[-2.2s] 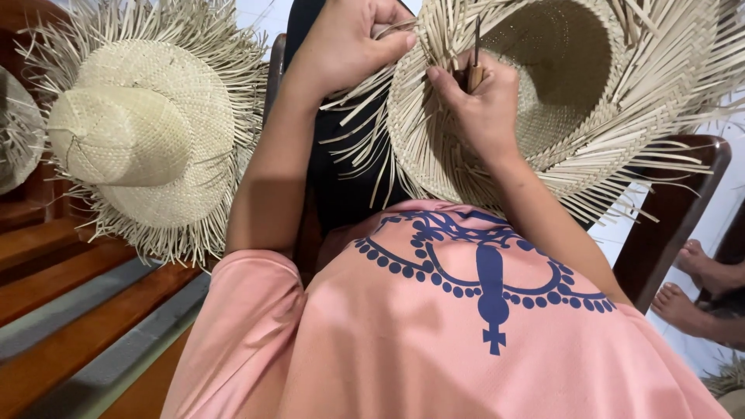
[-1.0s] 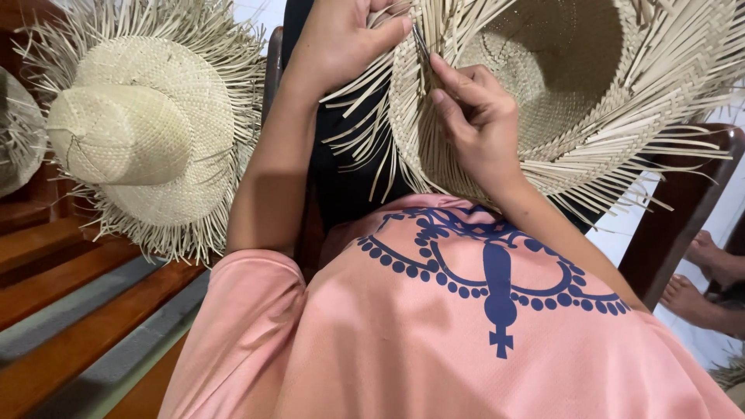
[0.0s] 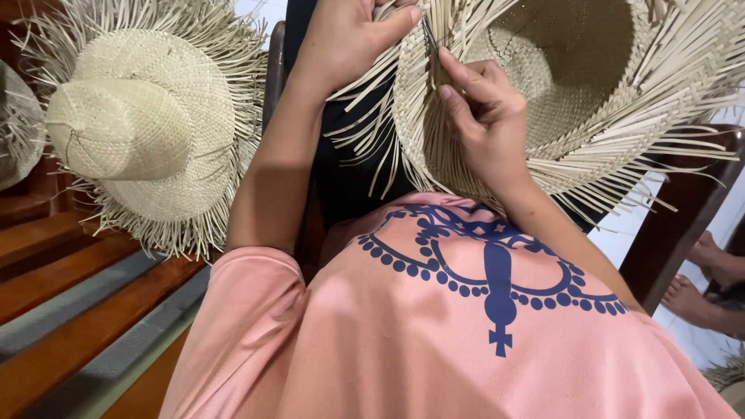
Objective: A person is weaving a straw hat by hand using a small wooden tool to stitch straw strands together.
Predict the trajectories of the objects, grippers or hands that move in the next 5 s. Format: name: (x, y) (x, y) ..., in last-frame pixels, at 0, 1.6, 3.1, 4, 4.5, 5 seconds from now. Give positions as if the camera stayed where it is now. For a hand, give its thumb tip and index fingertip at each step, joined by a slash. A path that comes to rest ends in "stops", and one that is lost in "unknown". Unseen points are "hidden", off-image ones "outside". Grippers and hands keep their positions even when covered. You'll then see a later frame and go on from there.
right hand: (442, 90)/(446, 53) (437, 82)/(441, 49) (433, 70)/(444, 37) (429, 66)/(440, 30) (499, 14)/(496, 28) outside/(505, 0)

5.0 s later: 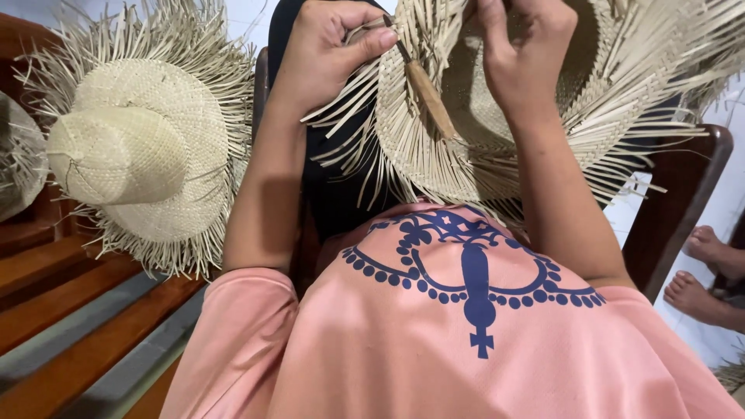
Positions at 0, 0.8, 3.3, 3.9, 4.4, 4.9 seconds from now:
left hand: (399, 34)/(371, 54) (399, 36)/(379, 53) (398, 47)/(377, 66) (398, 41)/(385, 57) (393, 37)/(387, 51) (388, 27)/(395, 35)
right hand: outside/(471, 18) outside/(556, 22) unknown

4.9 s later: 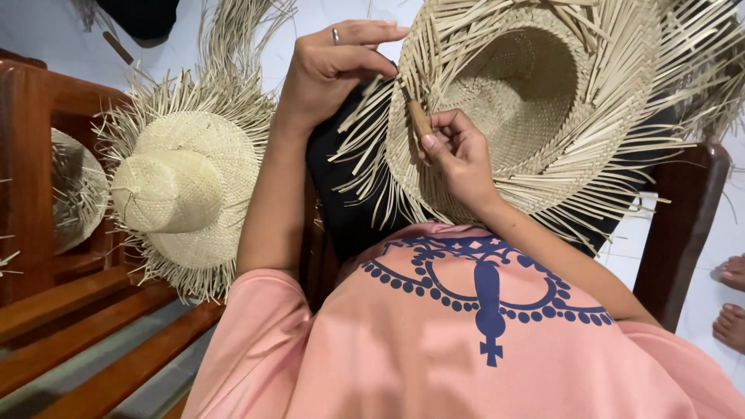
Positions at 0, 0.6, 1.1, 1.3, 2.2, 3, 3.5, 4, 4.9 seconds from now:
wooden-handled weaving tool: (418, 115) (418, 117) (420, 115) (420, 115) (419, 119) (417, 124) (416, 126) (424, 160) (447, 166)
left hand: (390, 66)/(396, 72) (394, 71)/(394, 69) (396, 69)/(394, 67) (395, 69)/(392, 65) (393, 73)/(405, 72) (369, 84)/(362, 87) (395, 100)/(387, 87) (395, 96)/(392, 86) (396, 84)/(399, 77)
right hand: (423, 138)/(425, 126) (426, 138)/(426, 131) (426, 136)/(426, 131) (427, 137)/(427, 129) (427, 139)/(429, 131) (420, 144)/(431, 134) (421, 145)/(428, 137) (440, 177)/(426, 149) (451, 183)/(448, 170)

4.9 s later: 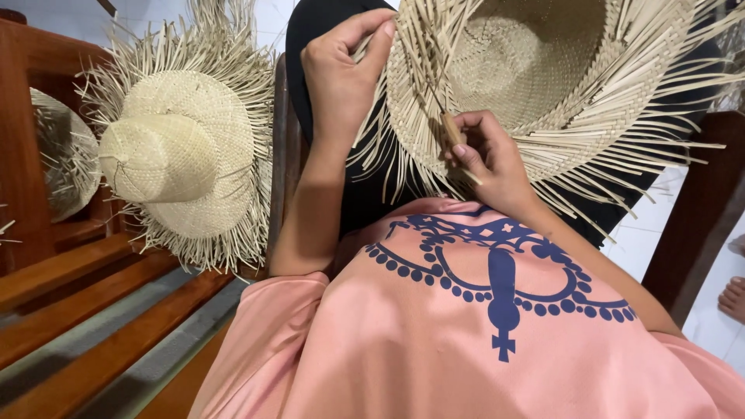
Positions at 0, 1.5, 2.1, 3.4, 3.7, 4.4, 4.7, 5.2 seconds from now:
unfinished woven straw hat: (527, 58) (525, 56) (525, 58) (516, 58) stops
wooden-handled weaving tool: (449, 126) (436, 137) (458, 66) (513, 22) (514, 20) hidden hidden hidden
left hand: (388, 26)/(393, 18) (391, 24)/(396, 21) (388, 25)/(395, 26) (387, 42)/(386, 30) (386, 46)/(386, 34) stops
right hand: (454, 145)/(451, 130) (434, 163)/(433, 150) (417, 77)/(427, 90) (465, 15)/(470, 26) (469, 8)/(493, 25) (485, 18)/(506, 9) (502, 1)/outside (475, 15)/(483, 17)

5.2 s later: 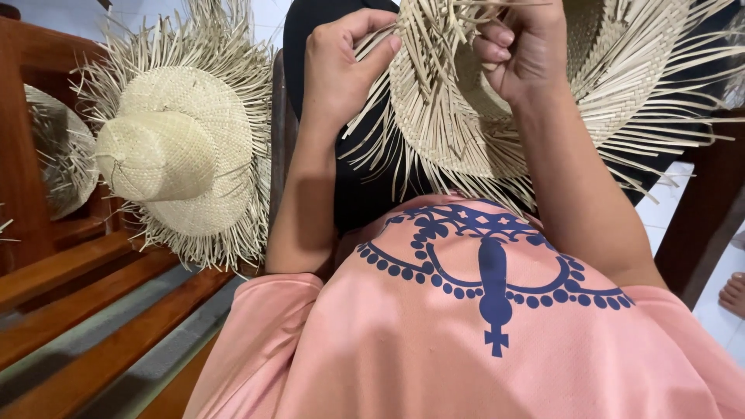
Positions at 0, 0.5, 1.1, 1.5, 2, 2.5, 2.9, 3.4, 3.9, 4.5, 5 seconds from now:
unfinished woven straw hat: (530, 47) (528, 46) (528, 45) (527, 44) (531, 45) (541, 83) (541, 87) (538, 71) (534, 62) stops
wooden-handled weaving tool: hidden hidden hidden hidden (507, 70) (523, 101) (523, 95) (463, 87) (461, 77) stops
left hand: (397, 38)/(396, 21) (396, 38)/(397, 20) (395, 36)/(394, 21) (395, 39)/(397, 27) (383, 22)/(390, 36) (395, 14)/(401, 16) (409, 24)/(410, 19) (409, 13)/(411, 16) (408, 10)/(412, 8) (395, 4)/(399, 17) (389, 20)/(374, 5)
right hand: outside/(501, 1) outside/(490, 3) outside/(513, 16) outside/(507, 8) (482, 71)/(503, 94) (488, 113)/(483, 133) (490, 105)/(486, 116) (420, 99)/(427, 95) (420, 91)/(423, 96) stops

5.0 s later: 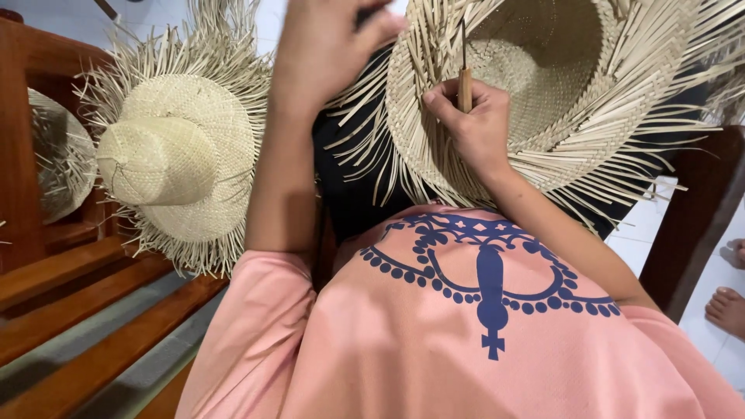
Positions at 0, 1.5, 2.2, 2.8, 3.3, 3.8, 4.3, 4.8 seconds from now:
unfinished woven straw hat: (530, 70) (530, 70) (534, 69) (533, 71) (531, 69) (531, 70) (530, 72) (535, 42)
wooden-handled weaving tool: (464, 79) (430, 101) (434, 105) (432, 101) (431, 102) (431, 99) (429, 96) (428, 86)
left hand: (402, 27)/(388, 13) (398, 49)/(399, 58) (398, 50)/(403, 55) (399, 49)/(404, 53) (401, 54)/(394, 69) (403, 54)/(398, 63) (402, 52)/(396, 59) (401, 43)/(402, 47)
right hand: (428, 93)/(432, 101) (434, 124)/(437, 90) (435, 127)/(440, 91) (434, 122)/(438, 87) (435, 123)/(437, 91) (434, 119)/(437, 88) (430, 116)/(436, 86) (432, 101)/(431, 69)

